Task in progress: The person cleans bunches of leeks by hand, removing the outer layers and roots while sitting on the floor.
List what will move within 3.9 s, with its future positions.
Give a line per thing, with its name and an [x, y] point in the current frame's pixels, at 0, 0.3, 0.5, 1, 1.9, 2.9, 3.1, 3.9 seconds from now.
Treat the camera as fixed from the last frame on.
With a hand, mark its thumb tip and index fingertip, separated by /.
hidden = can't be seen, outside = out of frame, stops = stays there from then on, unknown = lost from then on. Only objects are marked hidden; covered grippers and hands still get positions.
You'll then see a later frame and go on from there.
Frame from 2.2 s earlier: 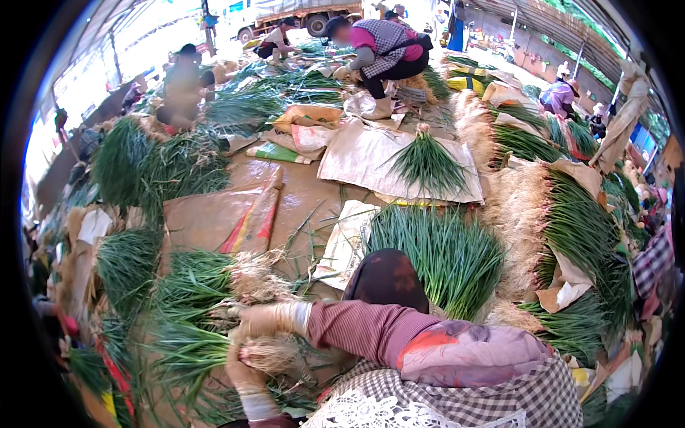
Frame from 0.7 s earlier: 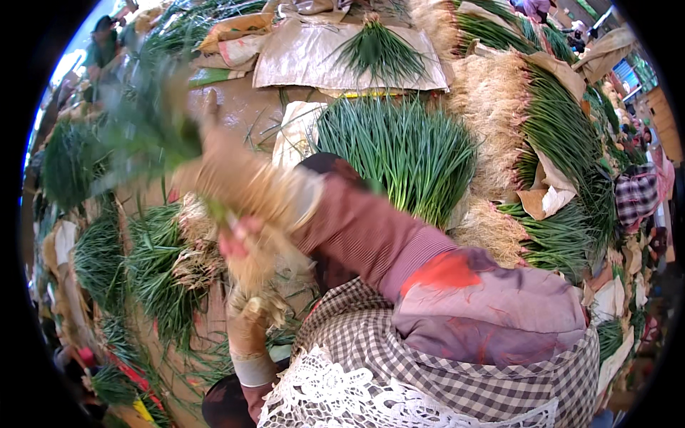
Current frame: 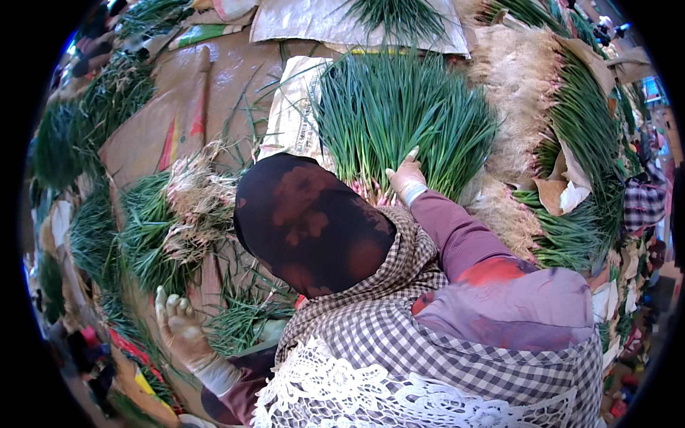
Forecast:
bunch of green leeks: hidden hidden hidden hidden [159, 258] [191, 297] [185, 306] [181, 360]
left hand: [161, 313]/[160, 287] [145, 395]/[136, 371] [154, 411]/[146, 393] [178, 409]/[171, 395] [196, 310]/[208, 294] [212, 296]/[217, 291] [203, 305]/[210, 301] [185, 348]/[186, 342]
right hand: [388, 170]/[422, 150] [409, 151]/[427, 151] [423, 138]/[427, 137] [223, 66]/[224, 64] [183, 251]/[185, 243] [199, 296]/[208, 286] [199, 291]/[207, 278] [191, 260]/[190, 252]

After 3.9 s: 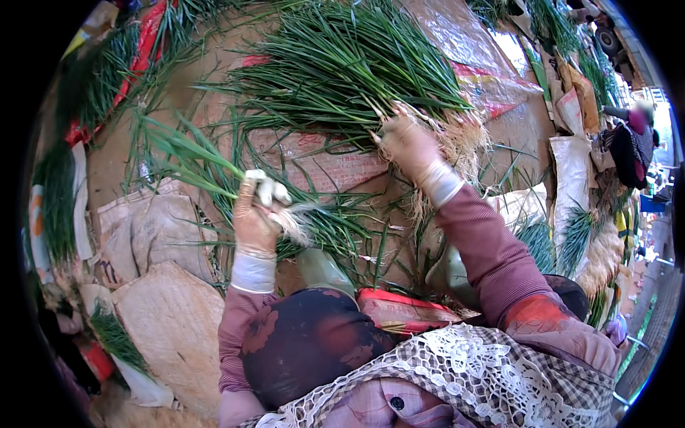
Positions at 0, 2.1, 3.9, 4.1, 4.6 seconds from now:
bunch of green leeks: [219, 173] [302, 168] [258, 183] [273, 179] [282, 179]
left hand: [250, 177]/[267, 178] [330, 198]/[337, 201] [301, 197]/[314, 187] [317, 201]/[327, 189] [317, 212]/[327, 202]
right hand: [383, 146]/[387, 139] [339, 196]/[341, 193] [377, 136]/[388, 135] [341, 193]/[350, 184] [318, 198]/[324, 193]

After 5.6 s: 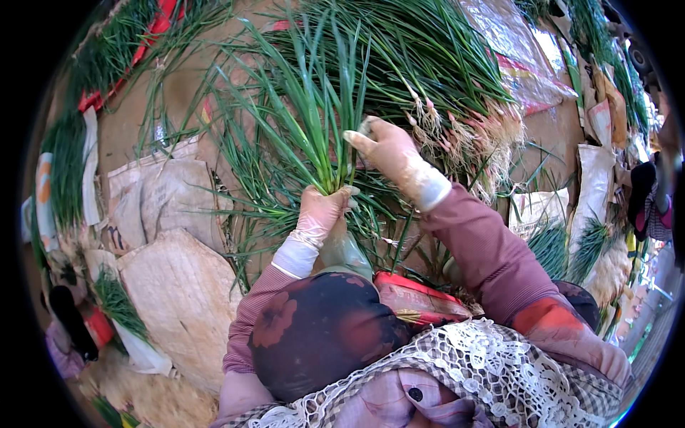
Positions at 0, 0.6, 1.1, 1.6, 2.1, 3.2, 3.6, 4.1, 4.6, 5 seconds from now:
bunch of green leeks: [321, 144] [321, 142] [315, 142] [331, 147] [275, 142] [306, 146] [305, 148] [306, 154] [304, 144] [289, 158]
left hand: [351, 185]/[352, 180] [347, 182]/[349, 184] [343, 181]/[345, 173] [357, 194]/[362, 190] [323, 169]/[335, 157] [339, 179]/[351, 176] [342, 191]/[354, 189] [344, 196]/[353, 193] [344, 186]/[346, 184] [333, 191]/[351, 182]
right hand: [356, 139]/[366, 139] [365, 176]/[371, 181] [369, 220]/[374, 212] [348, 172]/[354, 170] [415, 102]/[429, 102] [365, 194]/[368, 184] [335, 157]/[330, 165] [378, 167]/[385, 159] [380, 155]/[392, 155] [426, 103]/[427, 97]

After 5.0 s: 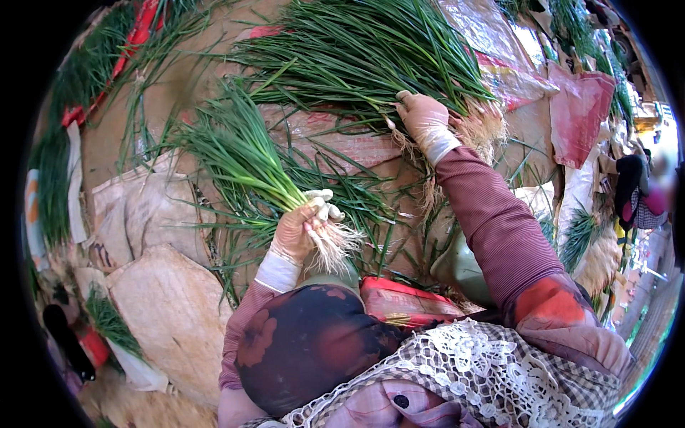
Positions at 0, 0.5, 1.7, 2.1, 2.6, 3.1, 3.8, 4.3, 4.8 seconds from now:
bunch of green leeks: [265, 171] [277, 172] [278, 171] [291, 160] [298, 163] [289, 162] [273, 156] [285, 162] [289, 164]
left hand: [310, 202]/[328, 191] [322, 198]/[328, 197] [321, 196]/[328, 191] [332, 200]/[332, 210] [332, 202]/[344, 195] [331, 192]/[338, 187] [314, 189]/[319, 181] [320, 193]/[330, 187] [323, 190]/[335, 194]
right hand: [401, 107]/[402, 100] [339, 211]/[344, 202] [337, 196]/[348, 192] [331, 184]/[336, 187] [431, 119]/[436, 116] [350, 191]/[353, 188] [383, 143]/[395, 144] [342, 192]/[348, 183] [343, 189]/[342, 195]

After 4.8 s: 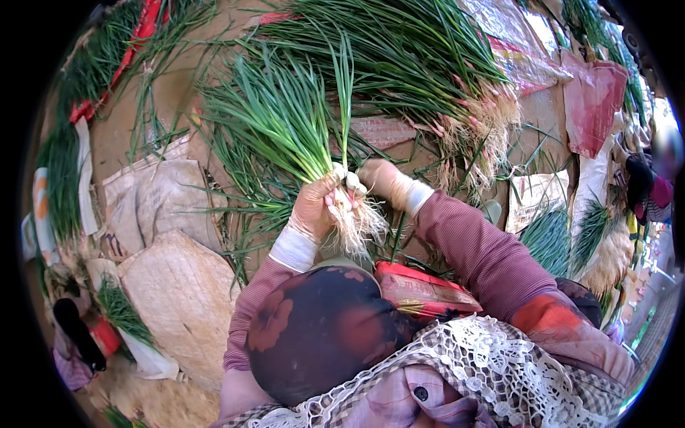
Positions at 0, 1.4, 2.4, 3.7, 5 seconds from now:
bunch of green leeks: [302, 144] [303, 152] [305, 142] [302, 143] [280, 173]
left hand: [337, 170]/[349, 174] [334, 185]/[345, 186] [337, 179]/[342, 185] [340, 176]/[346, 178] [318, 196]/[329, 194]
right hand: [357, 171]/[356, 178] [360, 183]/[366, 176] [373, 194]/[383, 190] [364, 176]/[370, 175] [388, 171]/[394, 166]

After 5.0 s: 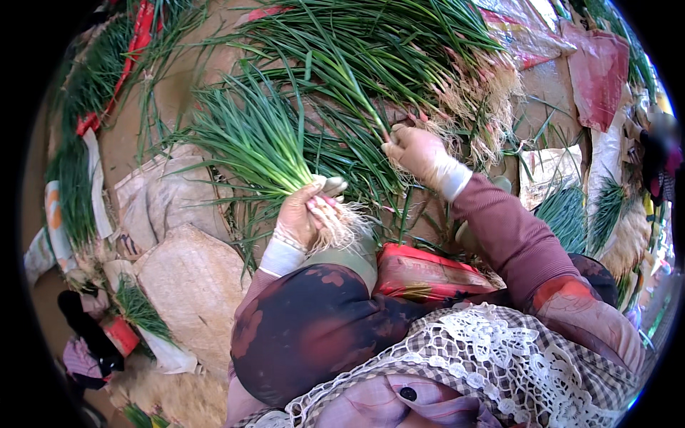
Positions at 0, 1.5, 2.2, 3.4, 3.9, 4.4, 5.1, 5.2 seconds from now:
bunch of green leeks: [276, 160] [261, 165] [276, 169] [279, 161] [268, 162] [175, 145] hidden hidden
left hand: [314, 180]/[327, 178] [295, 196]/[304, 185] [309, 191]/[322, 187] [316, 193]/[326, 198] [310, 203]/[314, 195] [232, 229]/[242, 201] [631, 144]/[613, 119] [651, 188]/[639, 159]
right hand: [386, 150]/[393, 146] [379, 164]/[381, 155] [329, 167]/[339, 170] [315, 177]/[325, 180] [296, 125]/[291, 99] outside/[473, 3] unknown

